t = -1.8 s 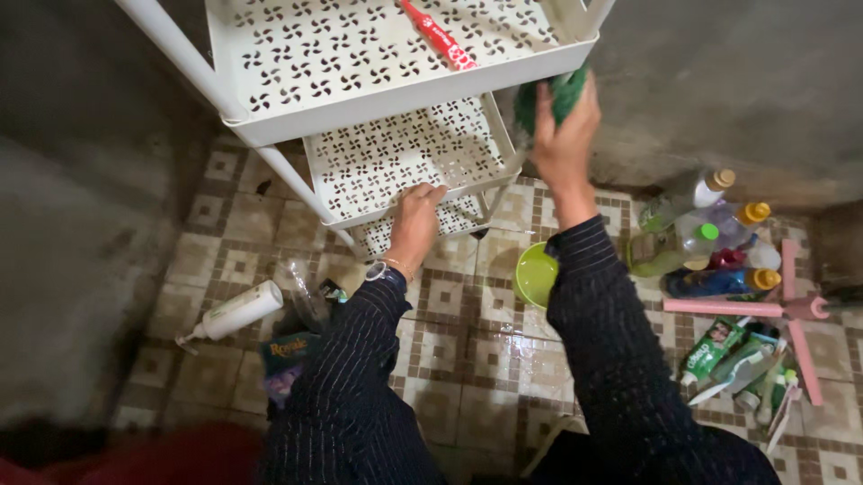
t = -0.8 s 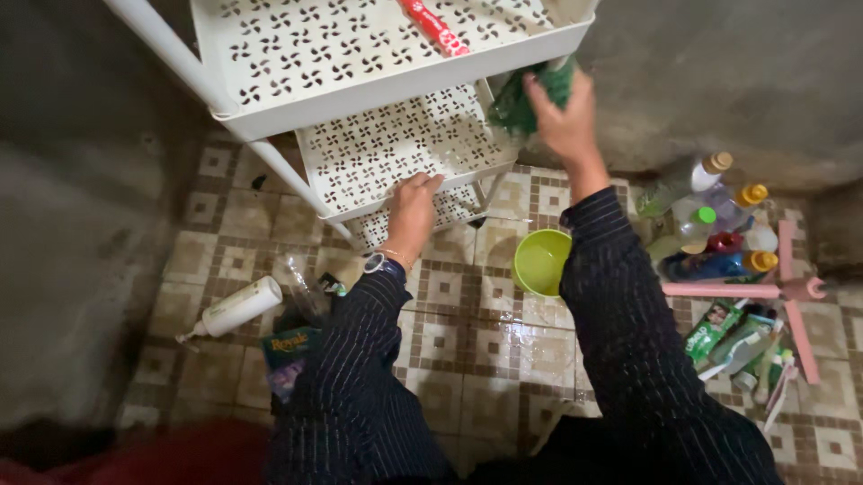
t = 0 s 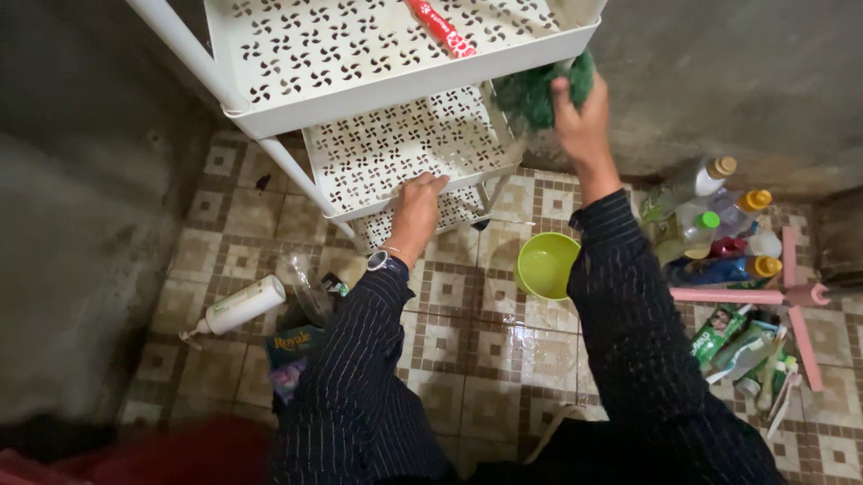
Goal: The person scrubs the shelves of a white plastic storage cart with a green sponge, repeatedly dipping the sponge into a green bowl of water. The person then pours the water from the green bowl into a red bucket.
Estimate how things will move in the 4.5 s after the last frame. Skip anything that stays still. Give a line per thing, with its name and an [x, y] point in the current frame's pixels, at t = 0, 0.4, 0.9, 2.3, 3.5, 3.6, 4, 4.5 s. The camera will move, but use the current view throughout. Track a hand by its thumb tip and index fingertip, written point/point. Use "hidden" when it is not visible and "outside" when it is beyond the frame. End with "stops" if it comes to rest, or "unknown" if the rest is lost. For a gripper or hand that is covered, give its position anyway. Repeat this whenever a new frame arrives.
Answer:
green scrubbing sponge: [545, 90] [513, 154] [543, 96] [516, 140] [562, 70] [575, 42] [536, 113] [436, 169]
white plastic storage cart: [401, 108] [402, 107] [403, 107] [403, 99] [424, 121] [422, 119] [429, 111] [440, 110]
left hand: [426, 199]/[447, 178] [427, 202]/[449, 177] [428, 200]/[448, 178] [430, 196]/[450, 175] [395, 253]/[374, 250] [393, 240]/[377, 241] [383, 227]/[372, 228] [375, 223]/[362, 224]
right hand: [559, 82]/[558, 60] [510, 156]/[515, 135] [572, 75]/[562, 82] [511, 144]/[518, 134] [565, 52]/[581, 34] [574, 27]/outside [538, 110]/[545, 100] [434, 160]/[436, 148]

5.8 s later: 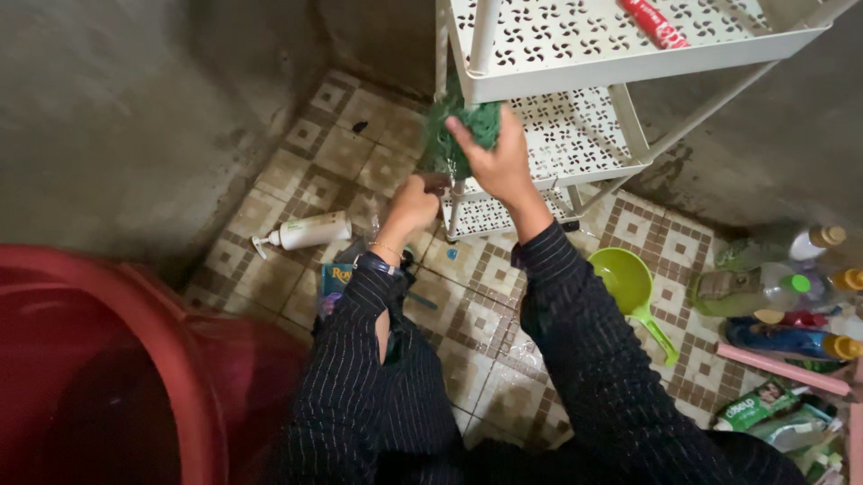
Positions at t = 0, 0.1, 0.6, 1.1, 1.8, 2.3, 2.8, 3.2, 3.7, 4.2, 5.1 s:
green scrubbing sponge: [461, 132] [454, 151] [466, 162] [451, 173] [461, 137] [458, 197] [448, 139] [446, 198] [455, 137] [447, 196] [501, 195]
white plastic storage cart: [560, 97] [560, 96] [559, 94] [556, 91] [560, 92] [559, 90] [555, 92] [556, 90] [549, 93] [550, 90] [540, 106]
left hand: [430, 191]/[437, 177] [426, 191]/[433, 179] [434, 182]/[435, 156] [431, 182]/[433, 161] [437, 182]/[438, 175] [439, 176]/[436, 156] [437, 181]/[436, 171] [434, 182]/[440, 162] [436, 182]/[442, 170] [438, 180]/[435, 154] [475, 232]/[466, 197]
right hand: [453, 126]/[466, 115] [449, 148]/[460, 134] [464, 157]/[473, 138] [449, 168]/[457, 148] [464, 121]/[472, 119] [453, 189]/[459, 167] [451, 128]/[464, 115] [456, 193]/[454, 168] [452, 119]/[462, 114] [455, 189]/[456, 168] [481, 186]/[482, 165]

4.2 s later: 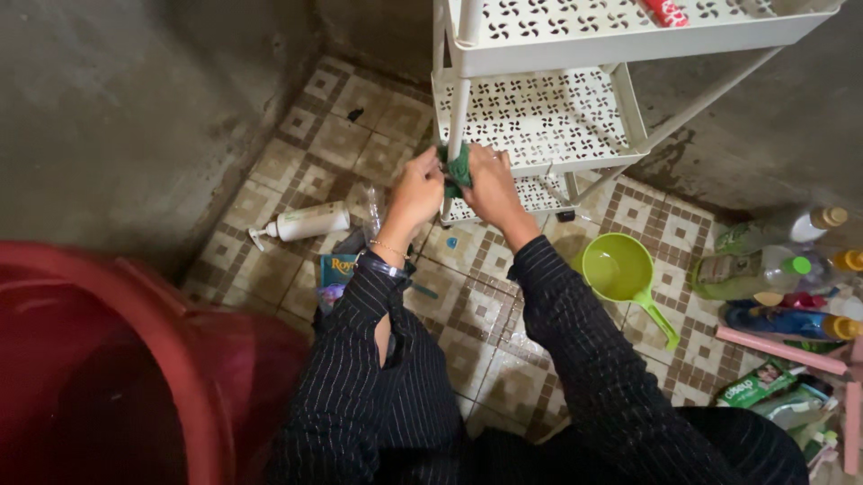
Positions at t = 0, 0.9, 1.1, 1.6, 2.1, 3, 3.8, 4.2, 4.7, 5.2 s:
green scrubbing sponge: [456, 167] [512, 167] [563, 177] hidden hidden hidden hidden hidden hidden hidden
lime green water dipper: [616, 268] [616, 268] [616, 268] [616, 268] [604, 275] outside outside outside [555, 47] [370, 56]
white plastic storage cart: [553, 75] [542, 92] [527, 99] [512, 96] stops
left hand: [439, 169]/[435, 142] [476, 221]/[466, 186] [472, 220]/[468, 179] [515, 222]/[531, 185] [514, 227]/[521, 193] [648, 120]/[673, 47] [603, 15]/outside [463, 102]/[465, 88] [392, 164]/[387, 133] [310, 149]/[303, 105]
right hand: [456, 177]/[457, 156] [483, 173]/[483, 152] [511, 181]/[519, 165] [551, 213]/[561, 199] [614, 307]/[620, 319] outside outside [582, 140]/[591, 82] [548, 146]/[560, 132] [454, 120]/[459, 134]

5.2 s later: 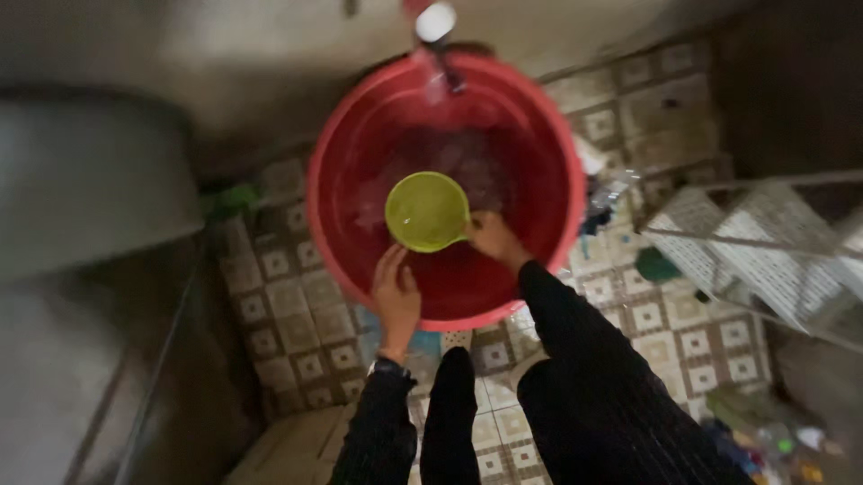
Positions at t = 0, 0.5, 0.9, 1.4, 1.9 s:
lime green water dipper: [427, 212] [493, 227] [614, 145] [703, 100] [753, 106]
left hand: [404, 267]/[402, 247] [401, 236]/[399, 219] [512, 154]/[510, 141] [551, 116]/[555, 120] [609, 113]/[614, 116]
right hand: [461, 225]/[463, 225] [555, 304]/[533, 270] [624, 247]/[623, 222] [654, 197]/[663, 169] [690, 186]/[710, 165]

